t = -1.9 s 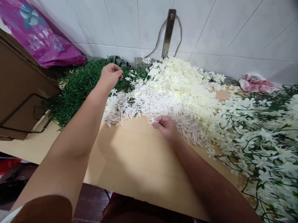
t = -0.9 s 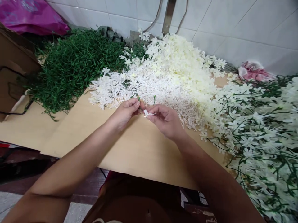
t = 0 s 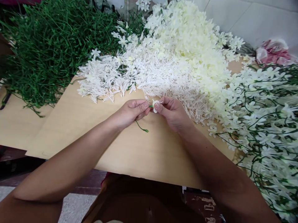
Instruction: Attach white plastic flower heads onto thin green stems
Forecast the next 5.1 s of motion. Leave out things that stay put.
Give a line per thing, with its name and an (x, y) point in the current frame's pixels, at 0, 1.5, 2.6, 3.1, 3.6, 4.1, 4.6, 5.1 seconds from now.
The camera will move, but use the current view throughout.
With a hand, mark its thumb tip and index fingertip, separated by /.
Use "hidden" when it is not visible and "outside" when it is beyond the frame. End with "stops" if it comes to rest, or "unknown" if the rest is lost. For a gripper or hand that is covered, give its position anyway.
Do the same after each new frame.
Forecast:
white plastic flower head: (156, 106) (155, 105) (156, 108) (153, 110) (154, 114) (150, 114) (153, 110) (153, 112)
left hand: (158, 102)/(146, 115) (158, 101)/(147, 112) (156, 106)/(147, 115) (157, 106)/(147, 117) (159, 110)/(149, 120) (159, 109)/(149, 119) stops
right hand: (154, 105)/(157, 108) (149, 113)/(150, 102) (150, 112)/(155, 113) (150, 115)/(155, 112) (153, 117)/(155, 115) (147, 119)/(155, 114) (151, 113)/(154, 111) (149, 115)/(155, 112)

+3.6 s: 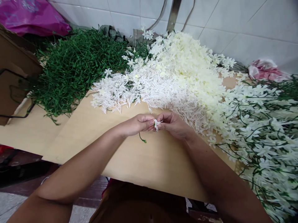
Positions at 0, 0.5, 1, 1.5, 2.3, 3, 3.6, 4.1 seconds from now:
thin green forked stem: (140, 134) (140, 133) (140, 132) (143, 134) (125, 114) stops
white plastic flower head: (157, 125) (154, 125) (156, 121) (156, 123) (142, 119) stops
left hand: (161, 121)/(153, 130) (161, 121)/(152, 129) (161, 117)/(149, 126) (162, 118)/(147, 126) (134, 82)/(135, 83) (147, 87)/(150, 85) (162, 103)/(158, 99) (141, 83)/(141, 84)
right hand: (156, 127)/(158, 125) (151, 129)/(158, 125) (155, 124)/(157, 122) (153, 126)/(158, 123) (166, 117)/(163, 118) (155, 107)/(155, 100) (151, 108)/(157, 107) (158, 102)/(163, 100)

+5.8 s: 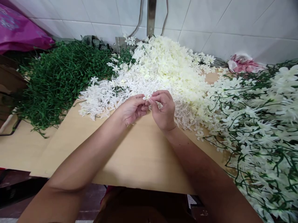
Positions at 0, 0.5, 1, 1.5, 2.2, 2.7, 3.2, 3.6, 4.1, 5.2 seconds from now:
thin green forked stem: (114, 120) (114, 120) (114, 120) (114, 120) (121, 126) (135, 104) (138, 110) (138, 112) (131, 126) (128, 127)
white plastic flower head: (130, 123) (130, 123) (130, 123) (130, 123) (131, 117) (131, 113) (131, 125) (132, 125) (137, 128) (135, 131)
white plastic flower head: (148, 97) (149, 99) (151, 99) (152, 102) (145, 108) (147, 106) (142, 108) (141, 110) (141, 112) (138, 118)
left hand: (149, 103)/(142, 99) (151, 105)/(147, 100) (149, 100)/(148, 98) (136, 98)/(139, 96) (118, 128)/(118, 131) (137, 102)/(135, 105) (141, 109)/(138, 114) (142, 109)/(137, 116) (140, 111)/(136, 118) (143, 116)/(135, 119)
right hand: (151, 99)/(152, 102) (151, 99)/(151, 102) (150, 98)/(156, 99) (148, 99)/(154, 99) (143, 110)/(148, 105) (146, 106)/(149, 103) (140, 110)/(145, 109) (139, 111)/(144, 112) (136, 114)/(143, 113) (134, 122)/(143, 118)

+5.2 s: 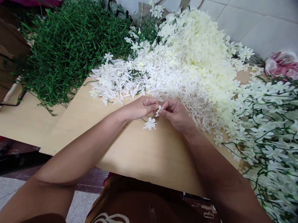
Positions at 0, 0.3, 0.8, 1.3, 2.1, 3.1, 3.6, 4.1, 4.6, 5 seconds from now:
left hand: (163, 109)/(155, 112) (164, 104)/(154, 109) (172, 105)/(154, 112) (171, 104)/(155, 113) (173, 105)/(154, 111) (157, 100)/(159, 108) (158, 105)/(159, 111) (149, 89)/(152, 86) (158, 92)/(157, 91) (131, 64)/(132, 64)
right hand: (155, 114)/(162, 112) (154, 109)/(162, 108) (160, 109)/(162, 106) (156, 112)/(163, 110) (159, 109)/(163, 108) unknown

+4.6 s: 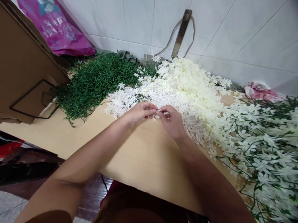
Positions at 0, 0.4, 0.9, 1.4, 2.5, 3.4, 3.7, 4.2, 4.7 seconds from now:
white plastic flower head: hidden hidden (135, 87) (158, 109) (160, 113) (157, 114) (158, 115) (161, 114) (166, 111)
thin green forked stem: hidden hidden hidden hidden hidden hidden hidden (142, 96) (151, 86)
left hand: (157, 110)/(156, 110) (138, 90)/(138, 90) (136, 88)/(135, 89) (158, 109)/(154, 108) (161, 112)/(157, 113) (162, 115)/(156, 117) (153, 110)/(151, 114) (141, 94)/(141, 94) (150, 78)/(151, 75)
right hand: (158, 112)/(159, 114) (159, 111)/(163, 113) (159, 112)/(160, 110) (162, 109)/(163, 109) (162, 112)/(162, 114) (157, 115)/(158, 116) (156, 115)/(160, 116) (158, 114)/(162, 115) (162, 109)/(167, 111)

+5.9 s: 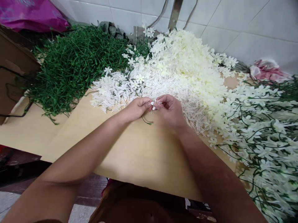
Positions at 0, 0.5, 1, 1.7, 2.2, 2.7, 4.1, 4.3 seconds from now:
white plastic flower head: (154, 104) (155, 104) (155, 105) (153, 106) (155, 106) (156, 108) (158, 104) (166, 102)
thin green forked stem: (144, 117) (142, 116) (142, 117) (142, 116) (142, 117) (144, 119) (144, 118) (148, 109)
left hand: (156, 103)/(149, 110) (159, 101)/(148, 108) (155, 105)/(149, 111) (156, 108)/(150, 112) (159, 105)/(148, 112) (154, 108)/(148, 114) (153, 102)/(151, 110) (142, 89)/(144, 96)
right hand: (152, 104)/(158, 104) (155, 104)/(156, 106) (153, 105)/(158, 107) (150, 106)/(156, 107) (153, 108)/(157, 107) (152, 112)/(159, 109) (156, 106)/(161, 105) (164, 103)/(169, 101)

